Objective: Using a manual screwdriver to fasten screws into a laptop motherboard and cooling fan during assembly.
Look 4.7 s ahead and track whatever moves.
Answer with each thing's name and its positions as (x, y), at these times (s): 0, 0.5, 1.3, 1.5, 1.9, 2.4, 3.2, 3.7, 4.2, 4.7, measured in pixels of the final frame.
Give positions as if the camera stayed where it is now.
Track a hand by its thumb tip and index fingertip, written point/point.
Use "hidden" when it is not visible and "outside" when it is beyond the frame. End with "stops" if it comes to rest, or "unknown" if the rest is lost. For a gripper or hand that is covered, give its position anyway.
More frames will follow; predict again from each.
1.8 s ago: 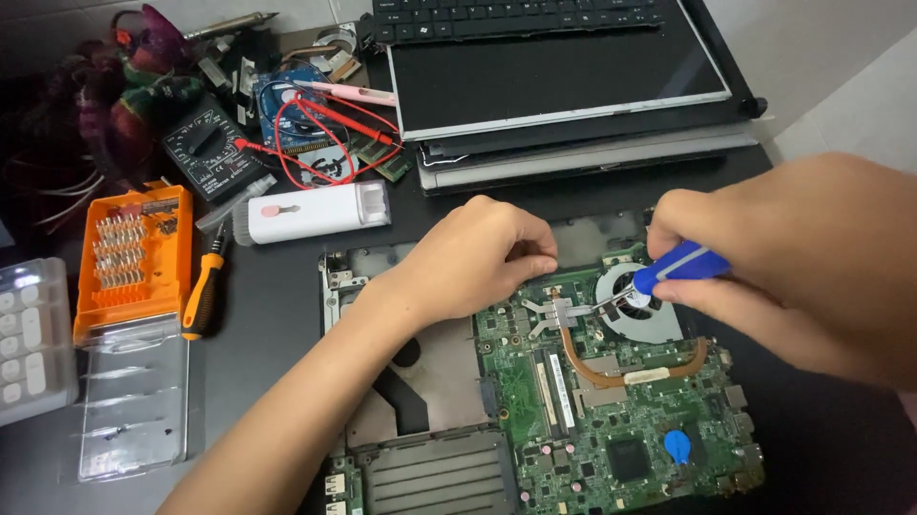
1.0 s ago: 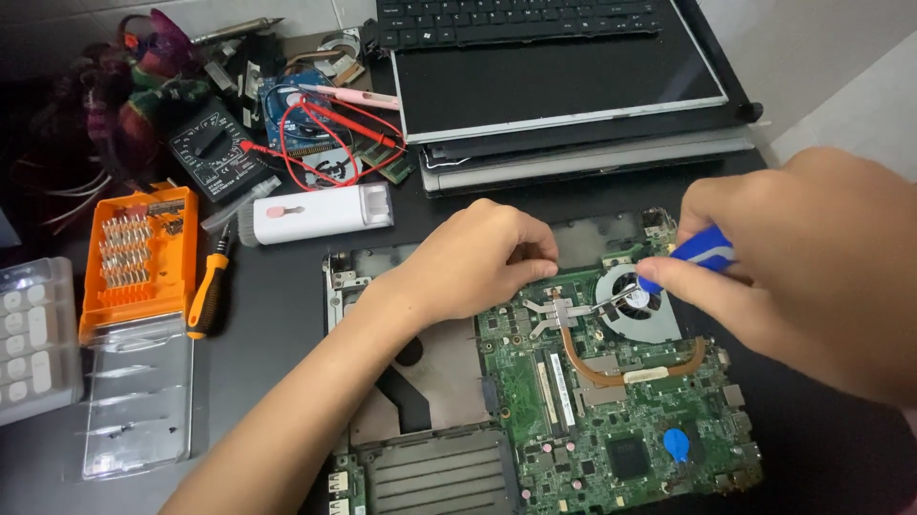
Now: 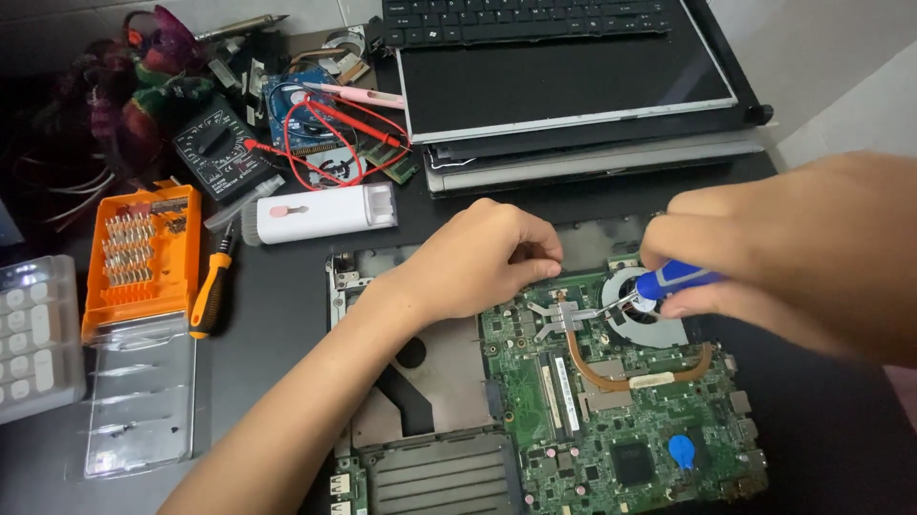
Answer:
blue and grey screwdriver: (665, 282) (665, 285) (690, 263) (677, 280) (684, 268) (674, 250) (670, 258) (669, 277) (668, 275) (693, 259)
left hand: (553, 269)/(552, 276) (554, 270)/(554, 277) (553, 276)/(553, 279) (550, 276)/(553, 279) (541, 308)/(541, 290) (503, 398)/(509, 343) (497, 425)/(495, 339) stops
right hand: (674, 316)/(681, 270) (675, 307)/(687, 284) (678, 290)/(709, 274) (676, 307)/(687, 283) (656, 294)/(691, 286) (663, 286)/(675, 253) (640, 274)/(629, 200) (638, 306)/(662, 248) (661, 299)/(691, 280) (649, 289)/(735, 293)

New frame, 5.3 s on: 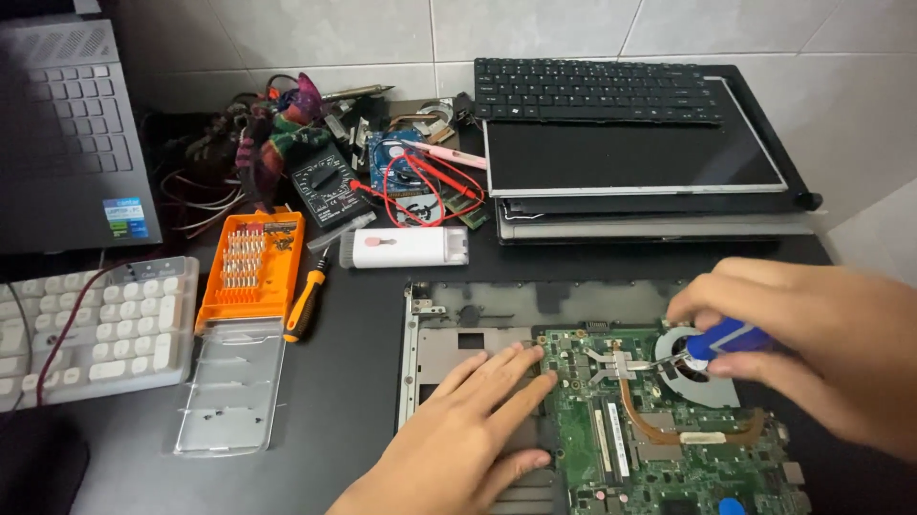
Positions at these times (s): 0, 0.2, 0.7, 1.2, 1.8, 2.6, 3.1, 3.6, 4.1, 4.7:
blue and grey screwdriver: (715, 342) (715, 332) (718, 323) (710, 322) (741, 315) (735, 332) (748, 326) (753, 337) (750, 335) (720, 349)
right hand: (714, 362)/(674, 325) (712, 344)/(679, 322) (707, 339)/(687, 298) (693, 344)/(687, 314) (705, 330)/(703, 299) (734, 355)/(738, 340) (721, 350)/(763, 341) (732, 351)/(798, 372) (695, 334)/(851, 365) (732, 365)/(709, 340)

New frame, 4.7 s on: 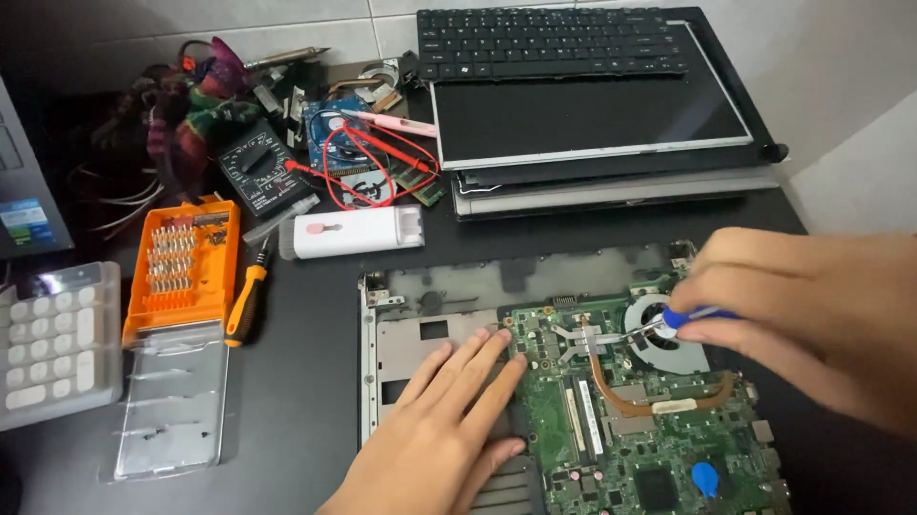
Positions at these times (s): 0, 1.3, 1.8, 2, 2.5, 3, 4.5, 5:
blue and grey screwdriver: (685, 316) (710, 297) (711, 301) (711, 297) (727, 289) (700, 298) (695, 302) (704, 295)
right hand: (698, 333)/(674, 308) (691, 314)/(655, 234) (683, 320)/(681, 229) (670, 309)/(682, 245) (668, 286)/(713, 224) (670, 310)/(667, 258) (685, 318)/(725, 301) (678, 322)/(737, 299)

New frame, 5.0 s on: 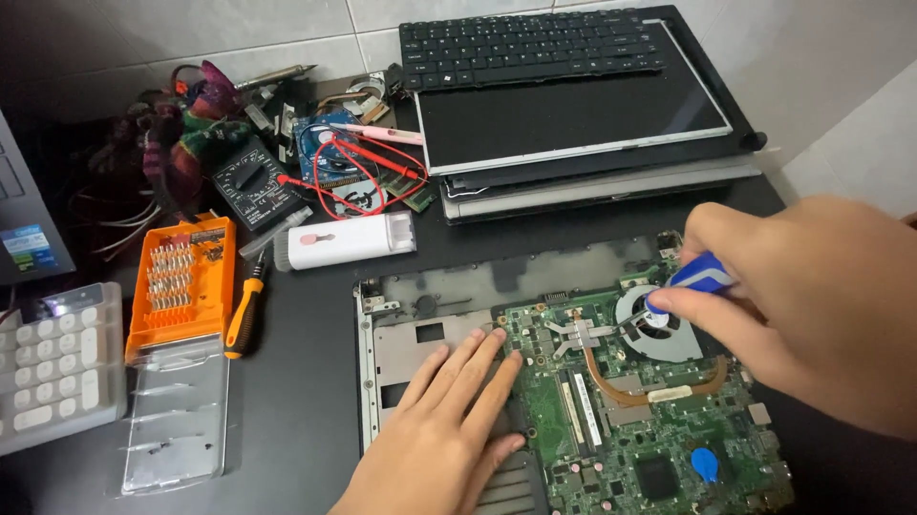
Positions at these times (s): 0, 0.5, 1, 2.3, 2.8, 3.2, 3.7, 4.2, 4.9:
blue and grey screwdriver: (685, 280) (705, 274) (714, 259) (693, 274) (667, 293) (679, 284) (689, 276) (680, 274) (687, 263)
right hand: (661, 308)/(717, 282) (663, 292)/(758, 295) (673, 255)/(806, 278) (647, 297)/(758, 297) (651, 317)/(692, 306) (659, 309)/(691, 301) (675, 305)/(692, 290) (665, 289)/(625, 242) (655, 265)/(672, 225)

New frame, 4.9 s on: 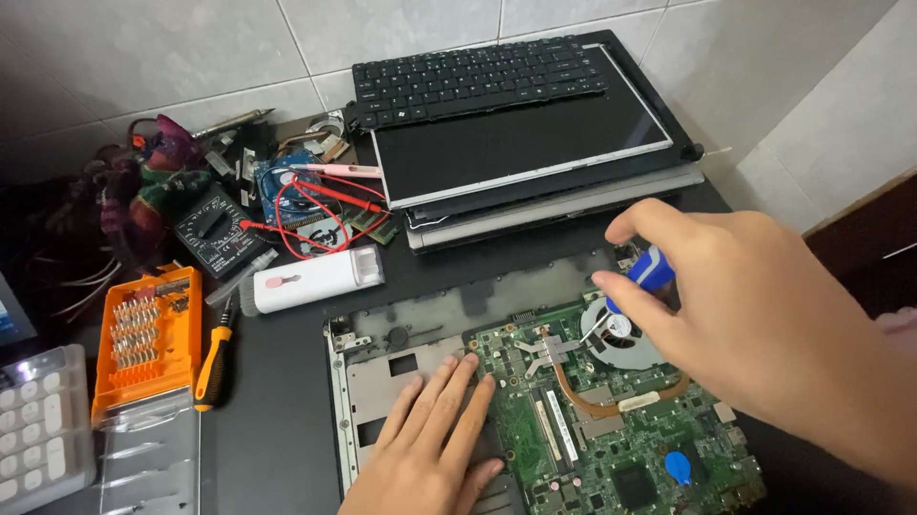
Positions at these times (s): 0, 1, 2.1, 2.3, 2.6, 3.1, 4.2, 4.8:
blue and grey screwdriver: (636, 280) (629, 303) (639, 297) (645, 294) (643, 289) (627, 290) (636, 276) (621, 308)
right hand: (606, 285)/(619, 246) (626, 324)/(647, 314) (623, 324)/(654, 310) (618, 323)/(654, 290) (598, 309)/(660, 297) (607, 315)/(594, 286) (599, 281)/(620, 248) (616, 333)/(637, 323)

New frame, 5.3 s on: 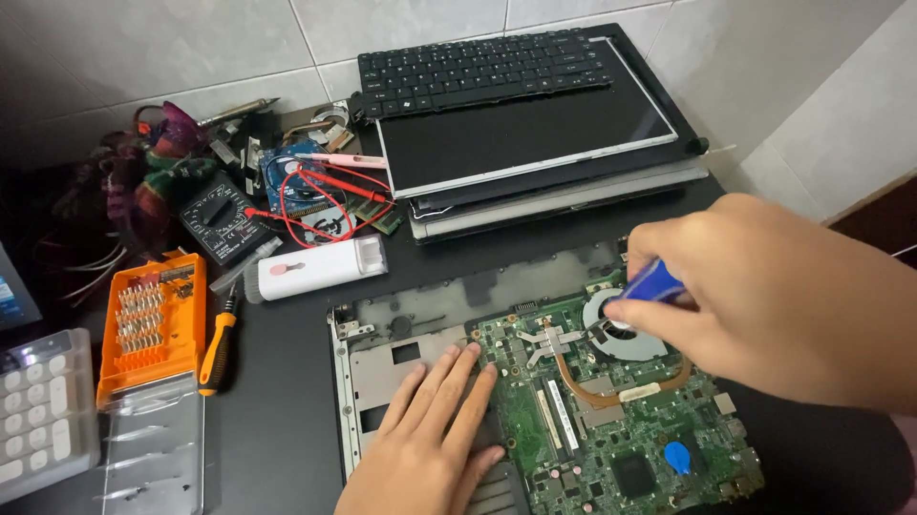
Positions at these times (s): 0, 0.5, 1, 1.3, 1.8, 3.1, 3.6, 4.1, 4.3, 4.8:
blue and grey screwdriver: (642, 288) (638, 277) (626, 281) (633, 277) (633, 257) (651, 272) (641, 289) (644, 298) (642, 298) (643, 286)
right hand: (622, 322)/(665, 325) (605, 306)/(675, 304) (606, 314)/(613, 292) (611, 303)/(617, 274) (601, 258)/(635, 221) (604, 301)/(638, 247) (625, 295)/(668, 276) (659, 302)/(679, 288) (644, 319)/(682, 287) (625, 312)/(673, 294)

